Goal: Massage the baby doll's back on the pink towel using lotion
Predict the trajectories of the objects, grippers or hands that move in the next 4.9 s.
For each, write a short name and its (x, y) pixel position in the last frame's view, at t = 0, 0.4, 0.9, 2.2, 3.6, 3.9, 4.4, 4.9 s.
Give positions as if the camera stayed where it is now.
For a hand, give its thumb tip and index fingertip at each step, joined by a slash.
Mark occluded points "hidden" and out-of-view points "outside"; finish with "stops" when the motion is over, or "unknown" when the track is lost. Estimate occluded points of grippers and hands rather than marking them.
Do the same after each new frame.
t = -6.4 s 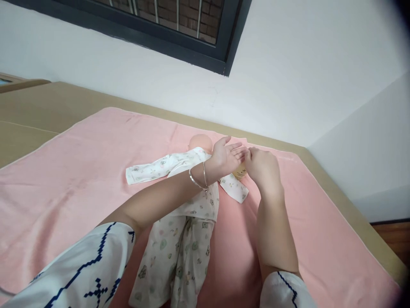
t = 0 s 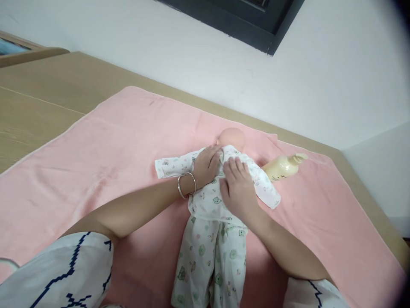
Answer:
left hand: (218, 153)/(224, 147) (219, 154)/(225, 149) (219, 155)/(225, 151) (227, 165)/(229, 157) (230, 179)/(231, 165) (228, 170)/(227, 156) (229, 169)/(226, 155) (229, 178)/(228, 162)
right hand: (222, 179)/(223, 163) (226, 171)/(230, 155) (224, 176)/(230, 158) (232, 175)/(236, 160) (237, 166)/(237, 157) (238, 169)/(235, 161) (239, 175)/(236, 177) (241, 164)/(237, 163)

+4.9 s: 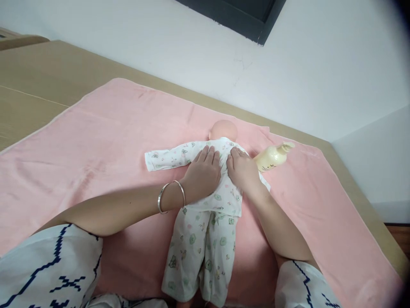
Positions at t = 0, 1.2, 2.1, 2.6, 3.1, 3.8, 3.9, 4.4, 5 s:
left hand: (219, 168)/(218, 153) (217, 166)/(219, 153) (215, 155)/(215, 145) (215, 160)/(216, 157) (216, 163)/(217, 153) (217, 165)/(218, 152) (217, 164)/(218, 152) (215, 168)/(216, 154) (215, 172)/(219, 158)
right hand: (230, 155)/(227, 155) (227, 160)/(226, 149) (223, 170)/(223, 156) (216, 170)/(221, 153) (221, 168)/(220, 152) (222, 157)/(221, 144) (222, 159)/(222, 145) (227, 156)/(226, 143) (227, 163)/(224, 159)

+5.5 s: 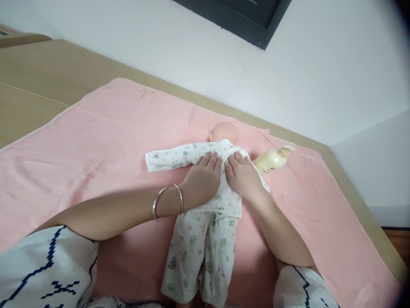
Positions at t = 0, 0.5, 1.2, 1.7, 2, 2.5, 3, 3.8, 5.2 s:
left hand: (217, 172)/(220, 158) (217, 170)/(220, 156) (220, 170)/(221, 157) (221, 172)/(223, 158) (218, 160)/(219, 150) (212, 160)/(217, 147) (213, 162)/(218, 147) (244, 190)/(242, 181) (227, 134)/(241, 142)
right hand: (228, 164)/(226, 158) (228, 163)/(224, 160) (227, 160)/(226, 155) (228, 160)/(222, 154) (223, 169)/(221, 158) (221, 165)/(218, 150) (223, 166)/(220, 147) (326, 164)/(312, 143) (282, 152)/(280, 150)

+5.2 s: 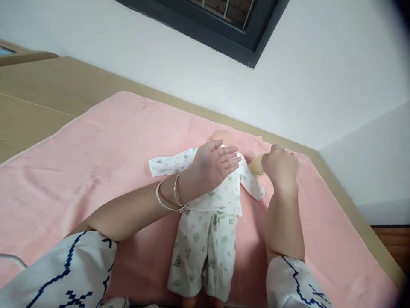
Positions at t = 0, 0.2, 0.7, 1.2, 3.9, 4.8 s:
left hand: (224, 140)/(236, 147) (219, 135)/(235, 140) (223, 140)/(240, 146) (224, 146)/(239, 150) (249, 198)/(267, 165) (212, 160)/(214, 148)
right hand: (273, 155)/(271, 154) (270, 154)/(269, 155) (258, 162)/(273, 152) (256, 156)/(266, 153) (226, 207)/(252, 156) (215, 165)/(216, 151)

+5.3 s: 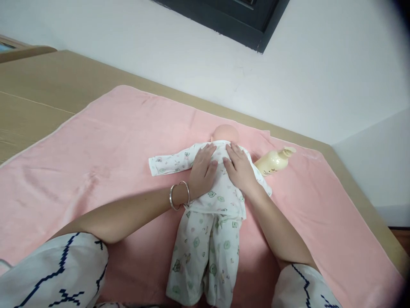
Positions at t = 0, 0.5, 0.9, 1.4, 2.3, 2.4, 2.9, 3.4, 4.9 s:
left hand: (217, 162)/(219, 148) (224, 175)/(231, 160) (220, 165)/(221, 151) (220, 165)/(220, 152) (218, 160)/(219, 155) (218, 161)/(219, 150) (220, 160)/(223, 153) (218, 158)/(221, 148) (221, 164)/(225, 154)
right hand: (224, 160)/(225, 146) (226, 160)/(224, 147) (226, 163)/(228, 152) (225, 166)/(225, 154) (224, 170)/(224, 156) (225, 169)/(221, 158) (226, 169)/(223, 158) (224, 171)/(222, 158) (226, 167)/(225, 155)

